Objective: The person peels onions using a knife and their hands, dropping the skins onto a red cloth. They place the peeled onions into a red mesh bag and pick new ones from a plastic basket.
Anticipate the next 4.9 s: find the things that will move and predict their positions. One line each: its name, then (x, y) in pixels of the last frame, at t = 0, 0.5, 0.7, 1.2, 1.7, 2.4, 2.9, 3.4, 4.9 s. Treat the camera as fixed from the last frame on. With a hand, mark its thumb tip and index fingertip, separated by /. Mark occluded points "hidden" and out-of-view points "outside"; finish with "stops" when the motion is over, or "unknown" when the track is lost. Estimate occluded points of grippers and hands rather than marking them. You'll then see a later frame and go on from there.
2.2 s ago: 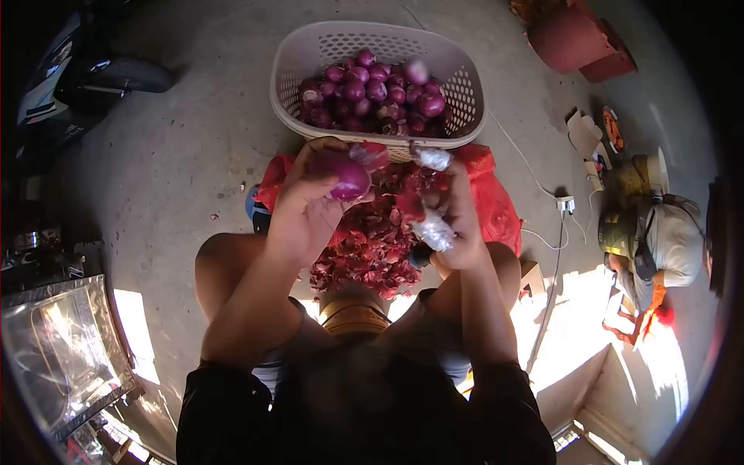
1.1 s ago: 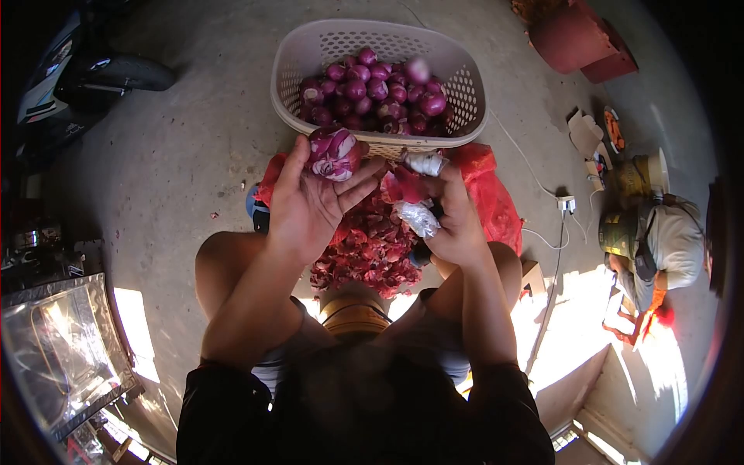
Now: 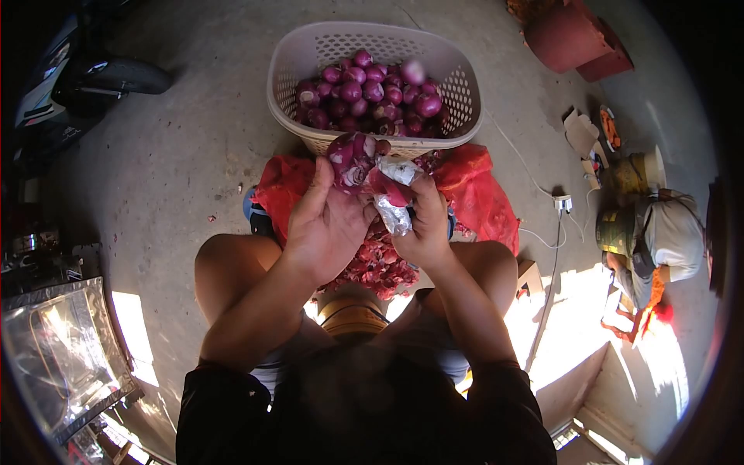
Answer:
peeled red onion: (352, 160) (353, 171) (351, 170) (345, 170) (342, 188) (348, 193) (341, 183) (341, 185) (347, 201)
left hand: (317, 156)/(369, 137) (349, 176)/(348, 136) (347, 179)/(345, 135) (354, 179)/(336, 143) (348, 184)/(329, 160) (345, 198)/(329, 165) (346, 186)/(326, 152) (345, 184)/(330, 152) (340, 203)/(336, 156)
right hand: (377, 206)/(388, 171) (386, 215)/(393, 174) (382, 222)/(390, 177) (382, 220)/(394, 175) (381, 231)/(379, 192) (391, 206)/(392, 171) (379, 224)/(393, 176) (378, 221)/(388, 177) (401, 217)/(401, 174)

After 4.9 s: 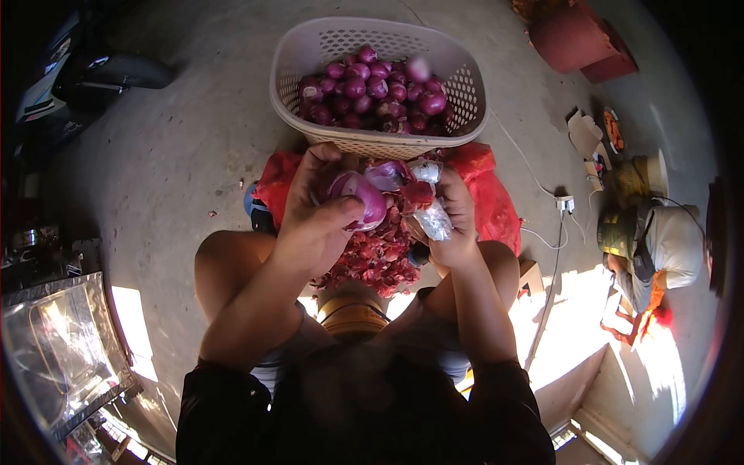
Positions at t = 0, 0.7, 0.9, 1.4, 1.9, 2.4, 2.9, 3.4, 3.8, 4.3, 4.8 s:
peeled red onion: (353, 200) (323, 180) (313, 168) (314, 180) (337, 188) (338, 184) (341, 187) (350, 197) (359, 180) (338, 152) (346, 134)
left hand: (346, 202)/(343, 153) (301, 154)/(328, 146) (285, 145)/(320, 139) (287, 145)/(325, 141) (323, 152)/(352, 156) (325, 149)/(355, 151) (332, 150)/(355, 154) (367, 173)/(364, 162) (389, 194)/(367, 154) (362, 155)/(353, 136) (349, 120)/(345, 115)
right hand: (408, 216)/(408, 173) (406, 209)/(405, 171) (408, 211)/(421, 172) (400, 220)/(391, 197) (409, 217)/(413, 177) (410, 214)/(416, 180) (404, 216)/(411, 189) (399, 221)/(408, 176) (396, 227)/(408, 165) (407, 221)/(417, 172) (404, 214)/(407, 182)

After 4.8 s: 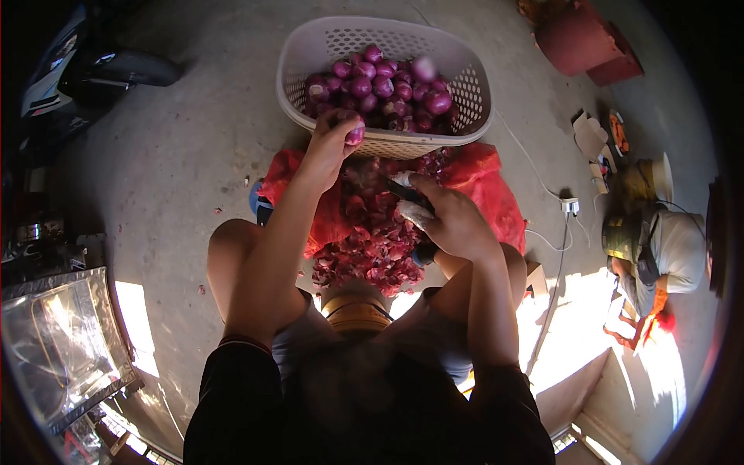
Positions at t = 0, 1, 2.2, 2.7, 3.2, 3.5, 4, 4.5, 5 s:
small dark-handled knife: (408, 194) (409, 179) (341, 206) (330, 238) (334, 226) (336, 224) (349, 204) (395, 177) (399, 181)
red mesh bag: (302, 200) (306, 198) (297, 195) (298, 223) (303, 220) (302, 219) (306, 218) (337, 205) (349, 223)
left hand: (354, 118)/(350, 113) (282, 190)/(263, 207) (333, 185)/(337, 182) (307, 235)/(304, 231) (308, 234)/(305, 230) (309, 235)/(306, 230) (313, 206)/(314, 199) (314, 200)/(335, 191) (334, 182)/(339, 165)
right hand: (407, 210)/(411, 178) (407, 196)/(407, 172) (327, 211)/(327, 188) (318, 255)/(313, 223) (322, 241)/(325, 208) (323, 237)/(326, 203) (335, 218)/(342, 186) (376, 180)/(383, 162) (382, 188)/(391, 158)

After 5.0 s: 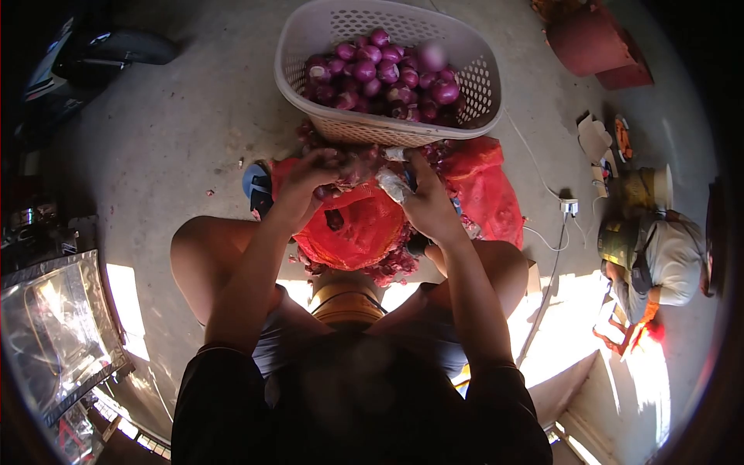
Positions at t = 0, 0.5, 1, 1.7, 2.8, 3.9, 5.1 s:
small dark-handled knife: (402, 174) (387, 197) (342, 242) (378, 178) (320, 244) (387, 172) (381, 169)
red mesh bag: (346, 219) (347, 211) (357, 208) (328, 215) (292, 210) (309, 255) (309, 255)
dark red unpeeled onion: hidden hidden hidden hidden hidden (331, 157) (346, 160)
left hand: (331, 171)/(338, 154) (349, 159)/(345, 148) (365, 197)/(356, 176) (300, 209)/(307, 200) (305, 232)/(297, 227) (311, 145)/(332, 134) (322, 127)/(361, 125)
right hand: (384, 181)/(395, 150) (374, 211)/(392, 190) (340, 262)/(346, 237) (360, 187)/(365, 164) (318, 260)/(308, 229) (381, 186)/(385, 153) (366, 187)/(375, 151)

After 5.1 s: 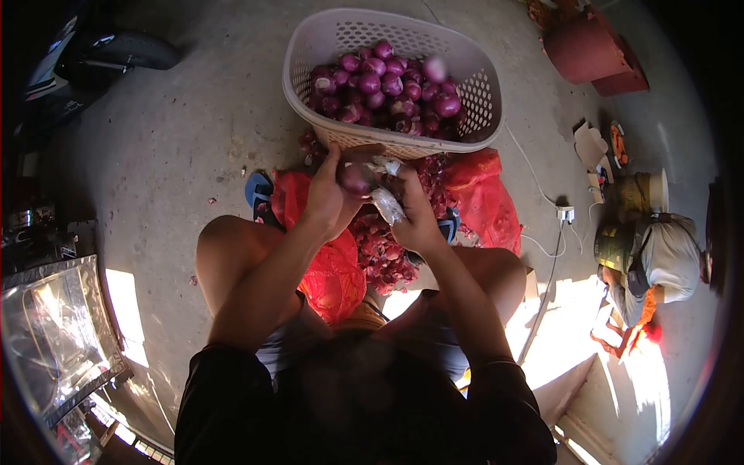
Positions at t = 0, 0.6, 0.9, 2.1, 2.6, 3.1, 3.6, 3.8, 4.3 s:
small dark-handled knife: (391, 184) (409, 166) (407, 164) (398, 171) (410, 166) (402, 178) stops
dark red unpeeled onion: (357, 176) (386, 165) (380, 161) (372, 163) (360, 151) (357, 146) (364, 146) (367, 151) (372, 151)
left hand: (335, 143)/(371, 141) (370, 171)/(378, 137) (375, 171)/(376, 132) (343, 154)/(378, 147) (338, 147)/(359, 135) (362, 159)/(359, 122) (374, 170)/(365, 118) (378, 175)/(370, 120) (365, 161)/(368, 129)
right hand: (376, 201)/(385, 167) (405, 188)/(414, 156) (401, 187)/(412, 154) (406, 179)/(405, 160) (406, 186)/(407, 157) (405, 206)/(408, 155) (399, 193)/(407, 149) stops

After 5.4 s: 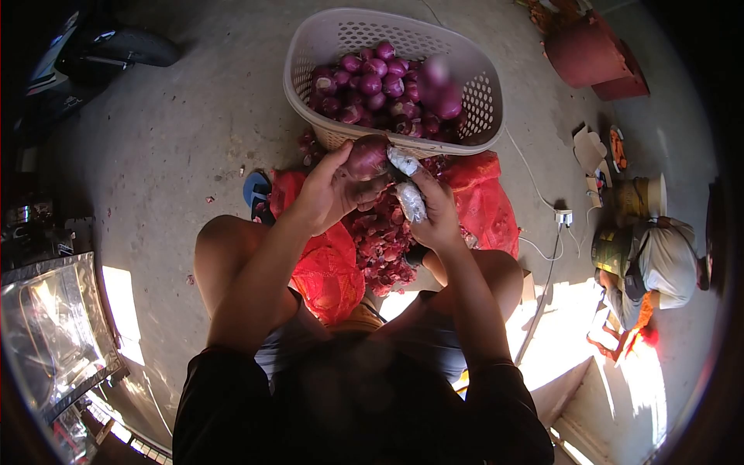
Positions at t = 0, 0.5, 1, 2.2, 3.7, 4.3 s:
small dark-handled knife: (396, 173) (400, 181) (396, 173) (400, 177) (432, 144) (438, 141)
dark red unpeeled onion: (367, 158) (366, 160) (369, 159) (367, 164) (378, 176) (362, 163)
left hand: (341, 141)/(379, 153) (337, 138)/(379, 153) (341, 139)/(383, 152) (348, 143)/(377, 157) (370, 191)/(378, 141) (342, 172)/(362, 133)
right hand: (397, 194)/(400, 162) (391, 206)/(396, 165) (399, 193)/(400, 164) (396, 191)/(399, 161) (433, 165)/(436, 136) (441, 157)/(445, 135)

